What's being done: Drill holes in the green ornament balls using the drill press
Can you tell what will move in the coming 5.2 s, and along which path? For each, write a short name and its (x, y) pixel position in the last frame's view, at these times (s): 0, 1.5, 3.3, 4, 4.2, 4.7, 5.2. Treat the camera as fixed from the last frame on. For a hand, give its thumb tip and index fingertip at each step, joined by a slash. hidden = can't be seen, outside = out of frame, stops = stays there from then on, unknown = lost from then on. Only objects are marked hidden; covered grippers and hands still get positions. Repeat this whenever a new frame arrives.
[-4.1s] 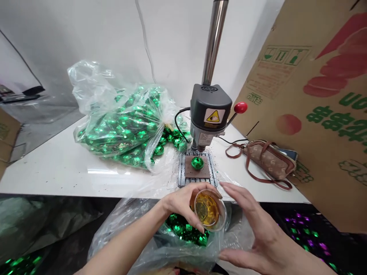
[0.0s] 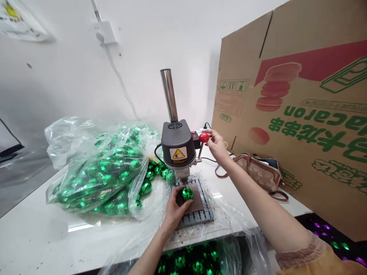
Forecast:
drill press lever with red knob: hidden (205, 139) hidden (205, 159) (206, 164) stops

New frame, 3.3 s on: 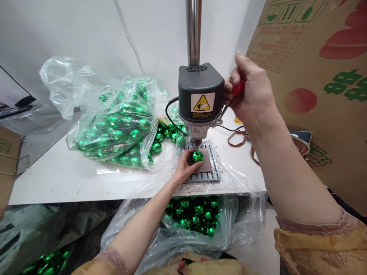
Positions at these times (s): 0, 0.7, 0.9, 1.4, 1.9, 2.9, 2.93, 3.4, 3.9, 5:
green ornament ball: (197, 157) (198, 157) (198, 157) (197, 157) (197, 158) (197, 157) (197, 157) (195, 175) hidden hidden
drill press lever with red knob: hidden (224, 119) (224, 124) (223, 126) (223, 127) (224, 127) (224, 126) (225, 118) stops
left hand: (202, 161)/(196, 151) (202, 162)/(196, 151) (203, 162)/(197, 151) (203, 161)/(197, 151) (203, 161)/(196, 151) (203, 162)/(196, 151) (203, 162)/(196, 151) (201, 180)/(195, 169) (170, 153)/(173, 146) (176, 151)/(177, 148)

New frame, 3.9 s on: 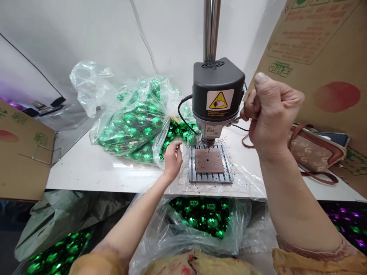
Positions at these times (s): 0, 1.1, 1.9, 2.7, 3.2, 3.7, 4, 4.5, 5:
green ornament ball: hidden (191, 153) (205, 154) (209, 156) (208, 156) (208, 157) (208, 157) (208, 157) (204, 164)
drill press lever with red knob: (241, 116) (244, 116) (247, 117) (246, 121) (242, 123) (243, 123) (242, 125) (241, 127) (244, 115)
left hand: (181, 151)/(184, 145) (187, 149)/(188, 146) (209, 159)/(202, 148) (214, 161)/(207, 150) (213, 162)/(207, 150) (213, 161)/(207, 150) (213, 161)/(207, 150) (214, 161)/(207, 150) (211, 171)/(205, 160)
right hand: (257, 74)/(257, 111) (263, 69)/(256, 112) (275, 65)/(256, 110) (264, 77)/(256, 117) (258, 115)/(257, 141) (253, 123)/(257, 144) (249, 129)/(256, 149) (244, 137)/(253, 154) (258, 68)/(255, 109)

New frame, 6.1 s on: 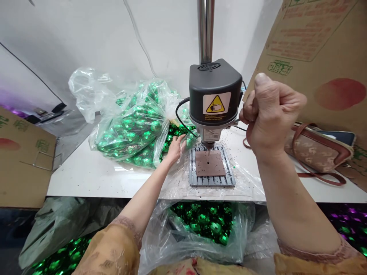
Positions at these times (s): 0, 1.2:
left hand: (186, 142)/(187, 137) (206, 157)/(199, 151)
right hand: (256, 72)/(254, 114) (264, 72)/(253, 112)

